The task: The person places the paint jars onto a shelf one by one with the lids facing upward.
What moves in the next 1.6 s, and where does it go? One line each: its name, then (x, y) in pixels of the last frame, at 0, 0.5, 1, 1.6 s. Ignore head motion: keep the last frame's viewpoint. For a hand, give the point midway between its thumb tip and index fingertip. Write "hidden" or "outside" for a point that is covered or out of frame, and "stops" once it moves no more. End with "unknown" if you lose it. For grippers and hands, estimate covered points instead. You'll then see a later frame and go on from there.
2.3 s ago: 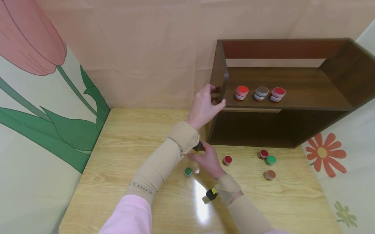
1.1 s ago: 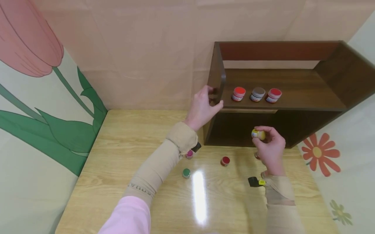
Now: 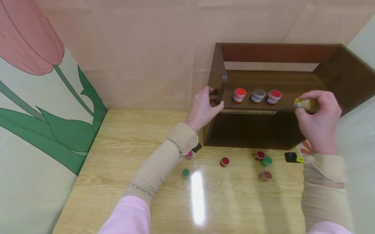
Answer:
yellow-lidded paint jar: (304, 104) (297, 96) (292, 97) (290, 98)
right hand: (310, 100) (303, 94) (299, 95) (297, 96)

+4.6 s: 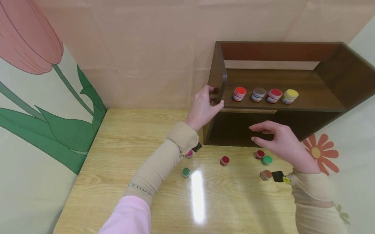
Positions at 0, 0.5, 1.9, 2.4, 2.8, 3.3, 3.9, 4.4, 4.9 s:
crimson-lidded paint jar: (224, 161) (224, 161) (224, 161) (224, 161) (225, 161) (226, 160) (232, 155) (239, 151) (252, 146)
right hand: (261, 135) (245, 147) (234, 161) (234, 161) (233, 161) (234, 160) (240, 155) (247, 153) (260, 146)

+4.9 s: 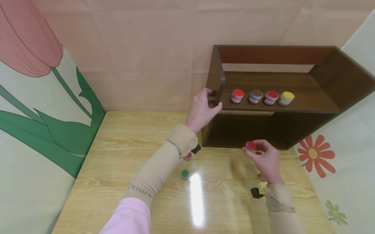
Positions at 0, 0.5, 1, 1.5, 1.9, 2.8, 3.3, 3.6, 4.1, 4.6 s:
crimson-lidded paint jar: (250, 147) (265, 138) (299, 124) (313, 113) (315, 104) (305, 100) stops
right hand: (257, 147) (274, 137) (306, 121) (319, 109) (320, 102) (311, 99) (310, 99) (311, 98) (311, 97) (328, 95)

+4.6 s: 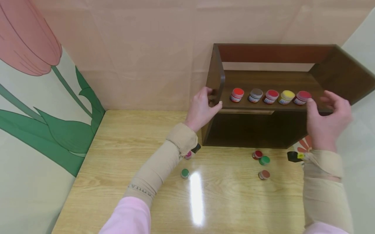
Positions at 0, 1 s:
right hand: (327, 95) (301, 113)

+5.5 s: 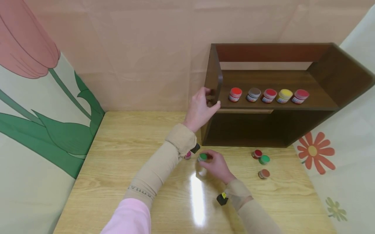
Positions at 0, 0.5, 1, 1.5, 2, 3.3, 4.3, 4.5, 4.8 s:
dark green-lidded paint jar: (203, 158) (214, 151) (225, 147) (229, 142) (227, 138) (220, 137) stops
right hand: (210, 158) (221, 151) (232, 147) (236, 141) (233, 136) (227, 137) stops

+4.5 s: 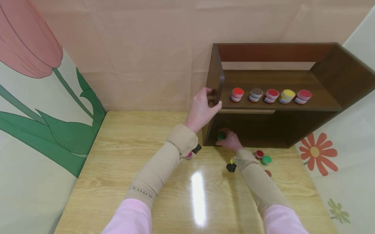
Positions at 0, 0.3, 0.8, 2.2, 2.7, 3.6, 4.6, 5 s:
right hand: (227, 137) (228, 137) (232, 138) (213, 150) (202, 153) (198, 153) stops

